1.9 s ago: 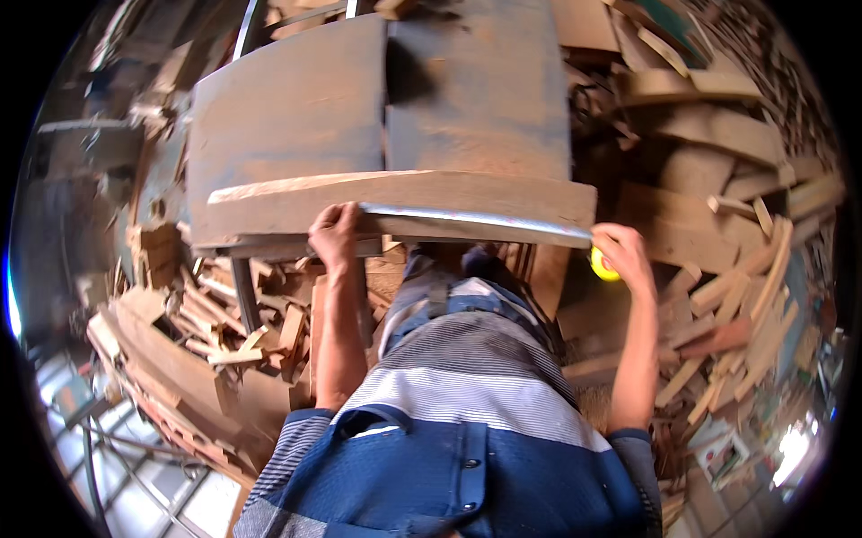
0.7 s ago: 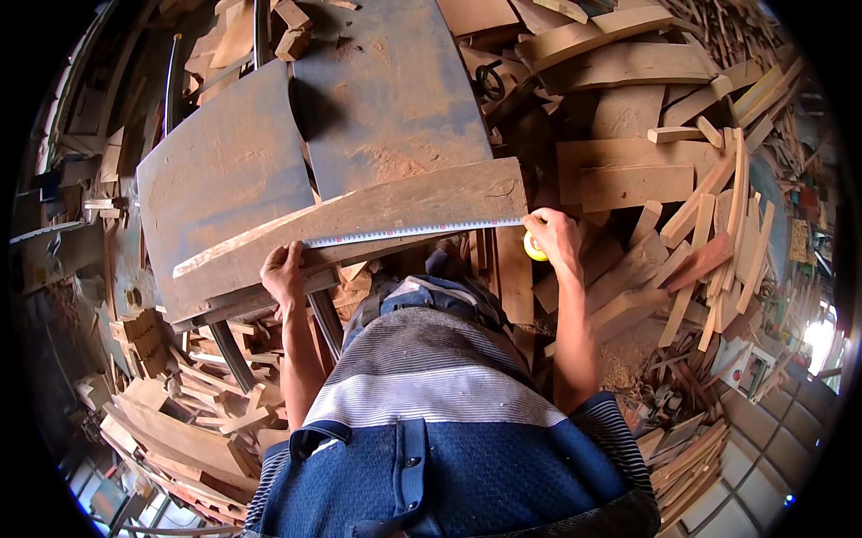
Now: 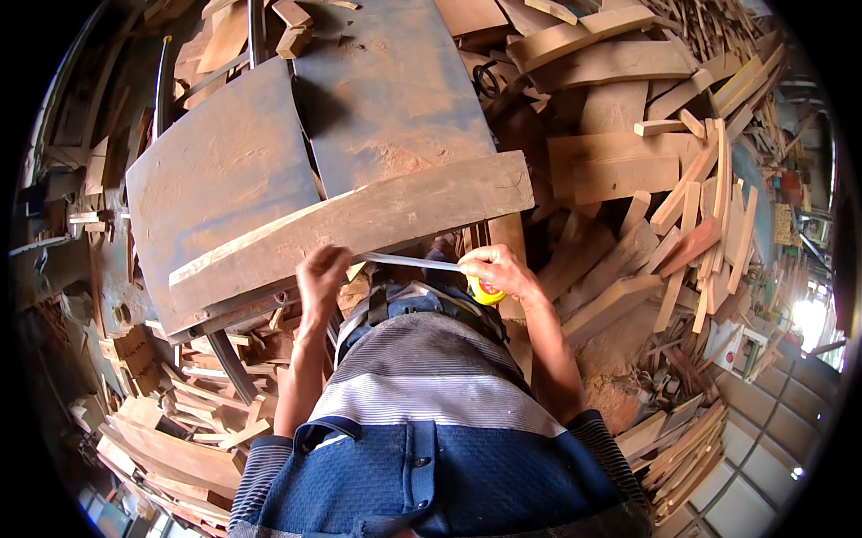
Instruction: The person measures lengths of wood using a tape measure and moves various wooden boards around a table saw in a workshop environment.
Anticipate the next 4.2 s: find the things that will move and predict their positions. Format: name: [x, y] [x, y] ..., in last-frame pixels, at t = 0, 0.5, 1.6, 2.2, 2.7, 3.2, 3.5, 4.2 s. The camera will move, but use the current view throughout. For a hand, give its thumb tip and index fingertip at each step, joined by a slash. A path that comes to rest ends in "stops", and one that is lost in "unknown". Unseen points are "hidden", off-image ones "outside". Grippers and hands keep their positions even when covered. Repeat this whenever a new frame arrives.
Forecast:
yellow tape measure: [485, 286] [521, 220] [413, 117] stops
thick wooden board with tapered end: [356, 226] [356, 226] [336, 231] [339, 226] [409, 206] [437, 211] [377, 237] [360, 258]
left hand: [347, 254]/[345, 248] [365, 273]/[358, 262] [255, 301]/[239, 243] [260, 287]/[247, 239] [355, 261]/[352, 213] [382, 260]/[377, 216] [311, 299]/[291, 256] [303, 319]/[285, 284]
right hand: [463, 267]/[461, 268] [532, 187]/[530, 198] [433, 235]/[390, 179] [448, 218]/[402, 175] [565, 209]/[531, 157] [578, 205]/[544, 158] [502, 224]/[458, 181] [474, 246]/[426, 207]

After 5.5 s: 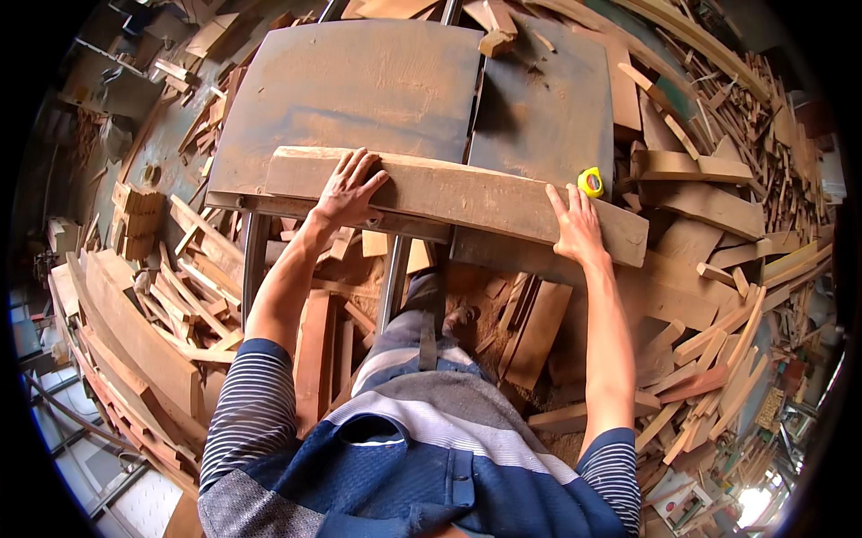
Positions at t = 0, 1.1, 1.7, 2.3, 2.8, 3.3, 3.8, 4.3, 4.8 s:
thick wooden board with tapered end: [455, 194] [467, 170] [461, 166] [460, 167] [467, 168] stops
sliding metal saw table: [350, 114] [377, 84] [372, 80] [363, 79] [379, 75] stops
left hand: [376, 211]/[384, 173] [380, 185]/[385, 144] [380, 185]/[383, 144] [380, 186]/[387, 145] [376, 185]/[389, 143] [379, 181]/[399, 140] [382, 182]/[409, 137] stops
right hand: [566, 238]/[550, 186] [570, 207]/[553, 159] [567, 206]/[549, 159] [568, 208]/[550, 158] [566, 210]/[550, 160] [562, 215]/[551, 159] [549, 211]/[539, 153] stops

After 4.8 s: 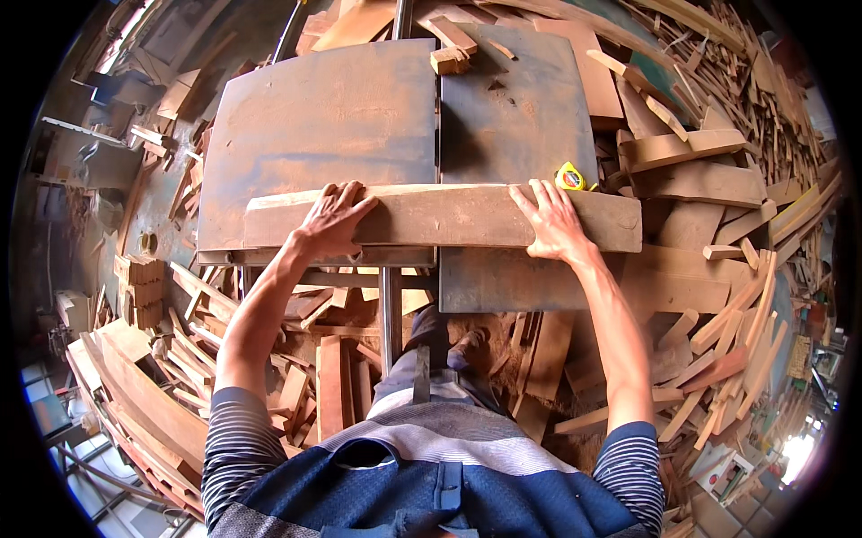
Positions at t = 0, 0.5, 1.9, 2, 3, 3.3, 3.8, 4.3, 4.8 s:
thick wooden board with tapered end: [440, 215] [438, 215] [438, 168] [437, 165] [436, 133] [437, 116] [436, 116] [437, 177] [435, 236]
sliding metal saw table: [323, 141] [320, 143] [325, 116] [323, 113] [328, 91] [329, 80] [329, 81] [322, 121] [318, 176]
left hand: [352, 245]/[372, 198] [352, 254]/[355, 203] [359, 203]/[354, 160] [359, 199]/[354, 157] [361, 166]/[358, 123] [363, 150]/[360, 107] [363, 149]/[359, 107] [358, 212]/[352, 170] [356, 287]/[346, 243]
right hand: [537, 243]/[514, 184] [554, 247]/[535, 188] [563, 194]/[544, 144] [563, 191]/[544, 141] [558, 162]/[540, 109] [556, 145]/[538, 95] [558, 142]/[537, 95] [561, 198]/[543, 150] [563, 243]/[541, 198]

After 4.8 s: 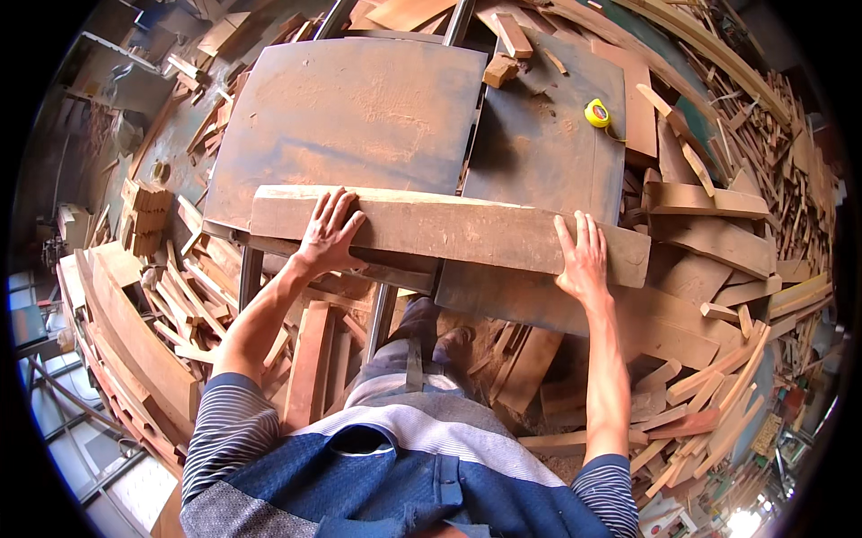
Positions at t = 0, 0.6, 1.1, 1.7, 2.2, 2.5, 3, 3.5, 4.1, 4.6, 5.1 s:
thick wooden board with tapered end: [450, 227] [448, 248] [434, 261] [435, 202] [438, 235] [445, 244] [439, 276] [443, 278] [440, 271] stops
sliding metal saw table: [347, 141] [345, 159] stops
left hand: [359, 259]/[361, 214] [272, 192]/[249, 196] [285, 209]/[273, 216] [246, 156]/[244, 171] [256, 192]/[252, 205] [261, 203]/[257, 216] [271, 233]/[252, 232] [343, 293]/[360, 252] [346, 280]/[356, 242] [344, 277]/[351, 243] [344, 275]/[358, 239]
right hand: [571, 264]/[561, 216] [638, 236]/[651, 235] [644, 246]/[643, 259] [674, 260]/[666, 259] [636, 273]/[636, 274] [634, 278]/[636, 278] [628, 307]/[634, 305] [548, 336]/[560, 270] [551, 324]/[555, 270] [504, 331]/[530, 296] [548, 319]/[557, 268]

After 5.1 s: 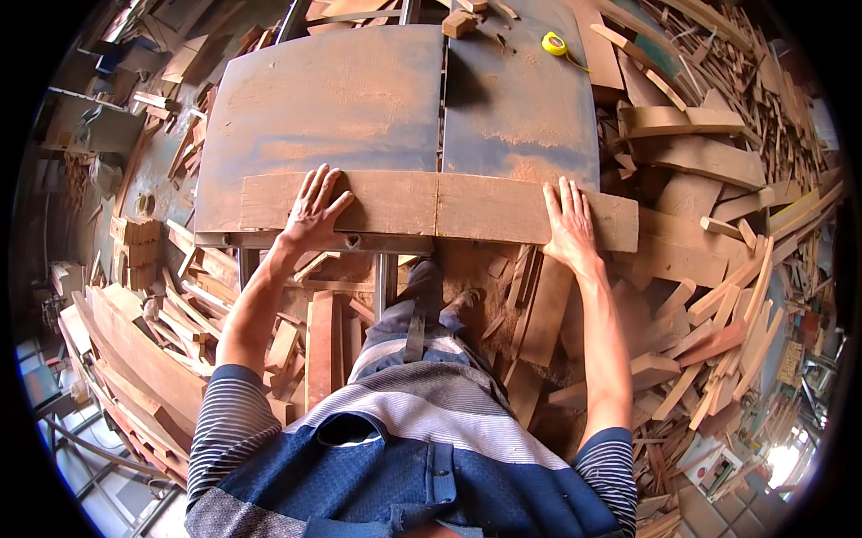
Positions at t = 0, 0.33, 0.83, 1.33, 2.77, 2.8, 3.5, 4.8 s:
thick wooden board with tapered end: [438, 204] [439, 168] [442, 123] [441, 123] [442, 122] [443, 123] [441, 123] [359, 53]
sliding metal saw table: [326, 124] [326, 103] [332, 75] [331, 76] [335, 70] [335, 69] [333, 68] [339, 26]
left hand: [340, 233]/[349, 192] [343, 197]/[356, 155] [348, 154]/[361, 111] [347, 154]/[361, 112] [344, 156]/[361, 114] [344, 156]/[361, 114] [342, 156]/[362, 114] [355, 80]/[375, 42]
right hand: [552, 239]/[549, 182] [557, 199]/[548, 146] [559, 157]/[547, 107] [555, 159]/[539, 107] [557, 155]/[539, 106] [557, 156]/[539, 106] [556, 156]/[539, 106] [555, 103]/[537, 60]

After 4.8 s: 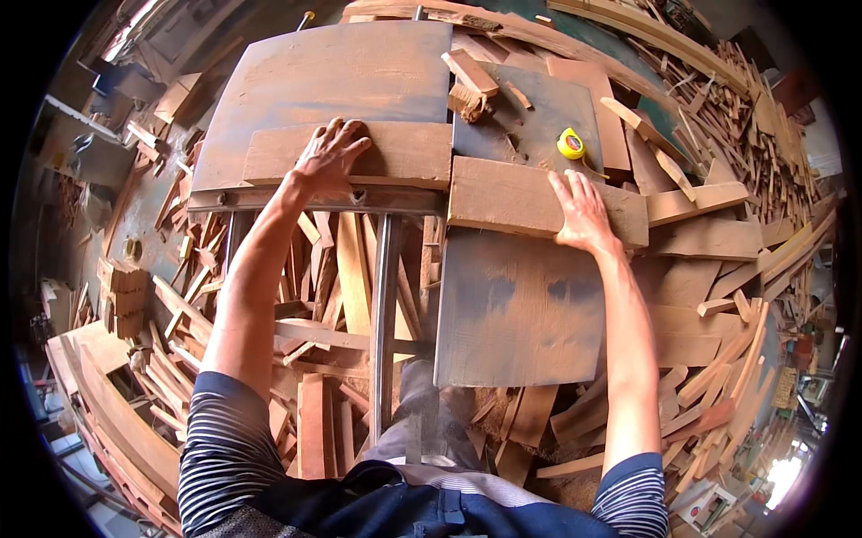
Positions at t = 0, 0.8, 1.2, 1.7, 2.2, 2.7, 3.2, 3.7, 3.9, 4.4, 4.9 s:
thick wooden board with tapered end: [350, 153] [339, 260] [335, 329] [340, 333] [339, 333] [340, 333] [331, 329] [328, 330] [332, 332] [343, 333] [383, 354]
short sawn wooden block: [545, 203] [549, 301] [550, 305] [558, 304] [556, 353] [566, 419] [535, 471] [541, 473] [592, 460] [620, 429] [620, 429]
sliding metal saw table: [330, 102] [326, 176] [320, 226] [318, 224] [325, 230] stops
left hand: [345, 187]/[369, 139] [333, 294]/[340, 243] [328, 356]/[334, 312] [320, 359]/[325, 316] [321, 354]/[326, 311] [320, 356]/[332, 320] [315, 360]/[321, 307] [313, 363]/[323, 310] [316, 366]/[328, 313] [327, 373]/[344, 324] [346, 395]/[365, 334]
right hand: [569, 225]/[555, 172] [558, 333]/[567, 276] [554, 340]/[565, 277] [546, 330]/[560, 272] [527, 371]/[571, 323] [530, 448]/[577, 421] [500, 480]/[537, 477] [524, 468]/[547, 468] [584, 456]/[596, 461] [520, 453]/[525, 453] [493, 423]/[510, 406]

